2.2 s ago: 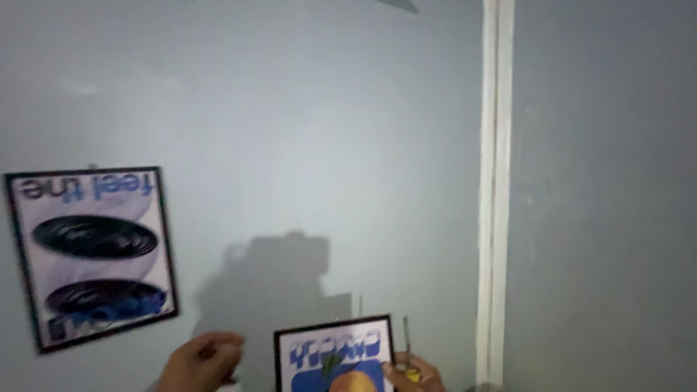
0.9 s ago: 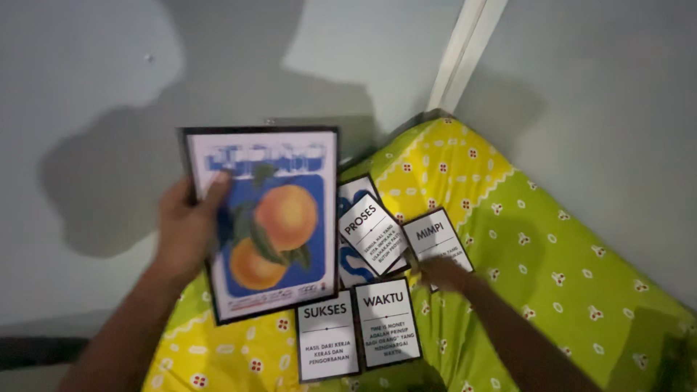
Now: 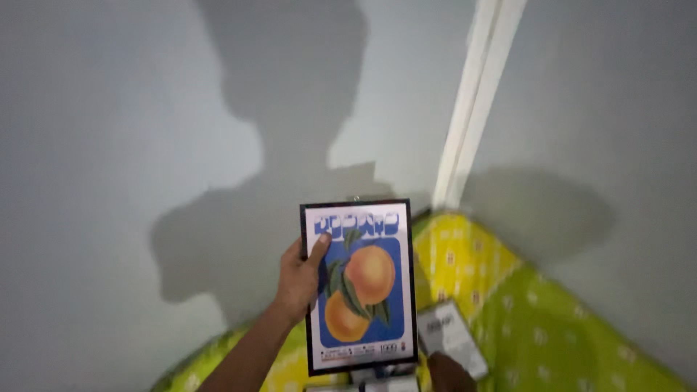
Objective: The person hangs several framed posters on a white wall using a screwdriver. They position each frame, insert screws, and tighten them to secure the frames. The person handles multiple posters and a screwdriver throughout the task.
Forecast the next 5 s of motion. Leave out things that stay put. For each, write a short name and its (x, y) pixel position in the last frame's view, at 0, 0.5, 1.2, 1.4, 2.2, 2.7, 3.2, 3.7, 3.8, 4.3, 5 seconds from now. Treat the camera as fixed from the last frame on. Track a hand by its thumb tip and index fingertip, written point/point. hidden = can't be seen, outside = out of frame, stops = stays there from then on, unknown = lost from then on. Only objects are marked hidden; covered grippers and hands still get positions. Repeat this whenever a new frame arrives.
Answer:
framed orange fruit poster: (359, 285) (384, 142) (404, 46) (418, 23) (418, 60) (421, 36) (417, 38) (415, 49) (411, 49) (404, 39) (398, 40)
yellow and black screwdriver: hidden (486, 52) outside outside outside outside outside outside outside outside outside
left hand: (324, 240)/(330, 240) (350, 85)/(353, 97) outside outside outside/(391, 1) outside outside outside outside outside outside
right hand: (441, 357)/(447, 358) (466, 53)/(469, 46) outside outside outside outside outside outside outside outside outside

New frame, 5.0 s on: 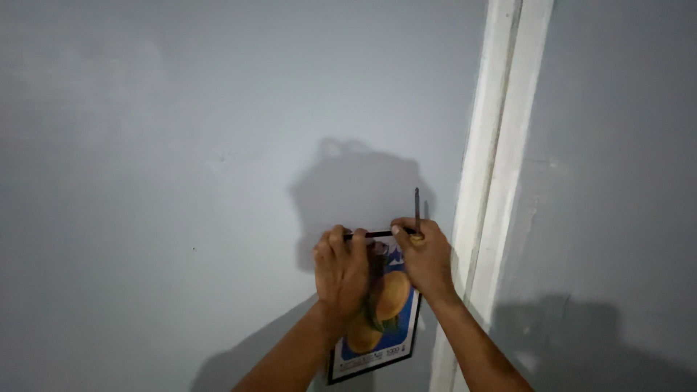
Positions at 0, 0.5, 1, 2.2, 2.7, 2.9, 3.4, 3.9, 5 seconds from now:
yellow and black screwdriver: (417, 235) (413, 235) (416, 236) (430, 255) (432, 251) (428, 250) (423, 247) (432, 243) (426, 253)
left hand: (367, 252)/(359, 230) (376, 245)/(373, 223) (382, 247)/(382, 226) (382, 245)/(383, 225) (384, 241)/(386, 225) (386, 250)/(387, 227) (384, 247)/(387, 227) (393, 241)/(386, 224) (392, 245)/(377, 214)
right hand: (394, 226)/(398, 224) (392, 229)/(393, 225) (392, 227)/(393, 222) (417, 261)/(423, 253) (423, 262)/(424, 247) (438, 265)/(428, 239) (426, 244)/(431, 240) (430, 253)/(442, 245) (427, 268)/(447, 259)

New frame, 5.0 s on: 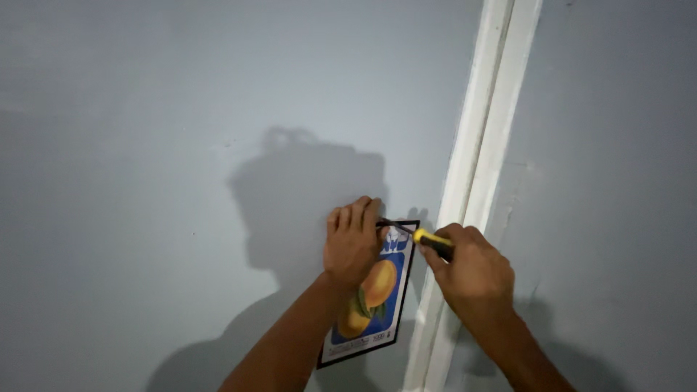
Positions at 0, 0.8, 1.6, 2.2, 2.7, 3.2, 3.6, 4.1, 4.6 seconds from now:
framed orange fruit poster: (368, 296) (369, 292) (367, 290) (364, 292) (360, 294) (360, 291) (361, 290) (360, 289) (363, 279)
yellow and black screwdriver: (421, 236) (413, 237) (414, 234) (409, 234) (404, 234) (407, 235) (405, 234) (401, 233) (402, 229)
right hand: (422, 250)/(441, 243) (421, 242)/(443, 245) (418, 248)/(452, 227) (410, 247)/(440, 228) (408, 252)/(440, 230) (416, 251)/(448, 242) (415, 241)/(443, 257) (406, 237)/(438, 252) (400, 248)/(427, 237)

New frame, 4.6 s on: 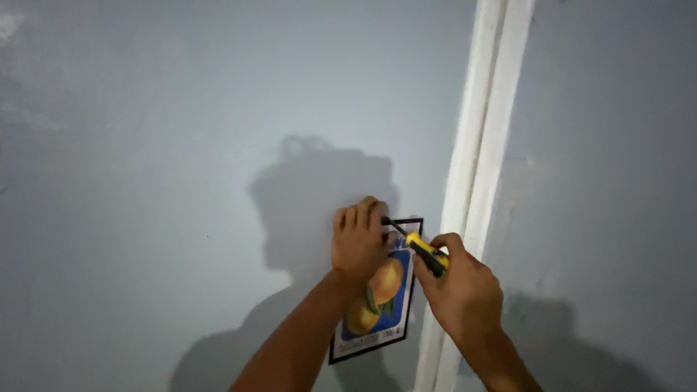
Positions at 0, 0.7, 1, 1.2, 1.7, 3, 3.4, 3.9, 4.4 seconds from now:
yellow and black screwdriver: (415, 242) (408, 244) (408, 241) (409, 241) (409, 242) outside outside outside outside
left hand: (392, 236)/(379, 203) (373, 272)/(359, 218) (361, 273)/(364, 224) (360, 272)/(364, 223) (360, 273)/(362, 220) outside outside outside outside
right hand: (414, 259)/(438, 250) (413, 261)/(435, 248) (412, 255)/(435, 249) (411, 251)/(438, 253) (412, 254)/(434, 251) outside outside outside outside

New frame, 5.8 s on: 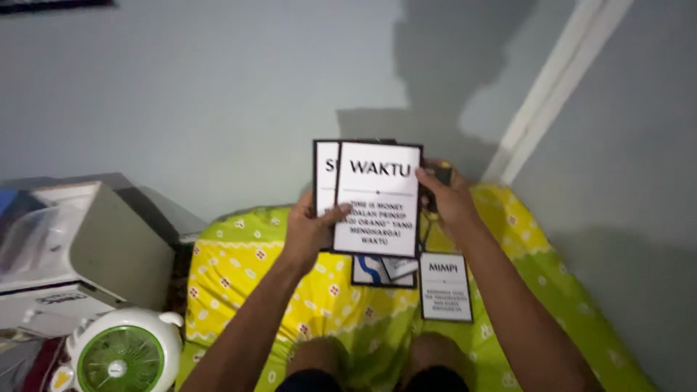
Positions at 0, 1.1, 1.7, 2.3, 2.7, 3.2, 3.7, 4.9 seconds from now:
yellow and black screwdriver: (438, 185) (471, 297) (393, 228) (381, 238) (408, 250) (431, 261) (403, 233) (314, 182)
framed SUKSES poster: (328, 191) (328, 211) (290, 212) (287, 212) (278, 223) (289, 258) (288, 270) hidden
framed WAKTU poster: (377, 199) (365, 220) (336, 222) (334, 222) (319, 230) (318, 265) (320, 270) hidden
framed MIMPI poster: (445, 286) (425, 285) (361, 182) hidden hidden hidden hidden (256, 265)
framed PROSES poster: (401, 267) (401, 267) (401, 267) (401, 267) (399, 255) (397, 254) (361, 208) (268, 173)
left hand: (346, 208)/(340, 190) (340, 229)/(335, 221) (312, 231)/(302, 219) (309, 224)/(299, 214) (295, 236)/(288, 230) (300, 266)/(295, 265) (343, 336)/(320, 338) (108, 244)/(108, 240)
right hand: (418, 172)/(420, 165) (443, 278)/(450, 276) (375, 205)/(375, 211) (361, 206)/(365, 209) (399, 247)/(415, 244) (412, 260)/(425, 261) (382, 221)/(388, 223) (292, 177)/(294, 183)

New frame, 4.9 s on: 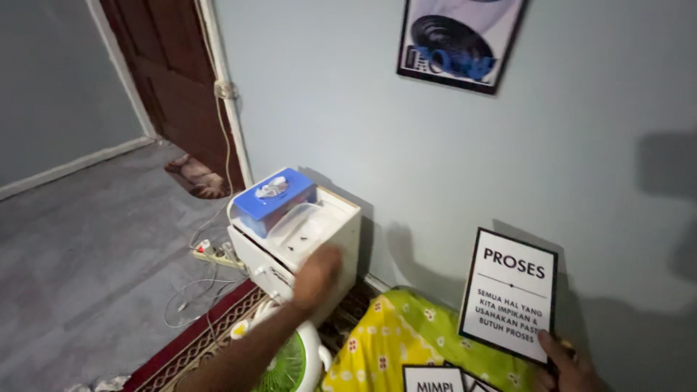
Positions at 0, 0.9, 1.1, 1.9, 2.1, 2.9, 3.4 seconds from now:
yellow and black screwdriver: (568, 353) (544, 309) (527, 301) (400, 301) (426, 306) outside outside
framed PROSES poster: (509, 296) (486, 273) (468, 266) (355, 233) (390, 232) outside outside
left hand: (334, 263)/(336, 258) (307, 244)/(303, 240) (301, 236)/(306, 233) (315, 232)/(316, 236) (350, 220)/(352, 220) (611, 184)/(613, 188) outside
right hand: (541, 325)/(534, 329) (513, 288)/(516, 292) (503, 287)/(505, 287) (388, 258)/(391, 261) (420, 260)/(422, 265) outside outside

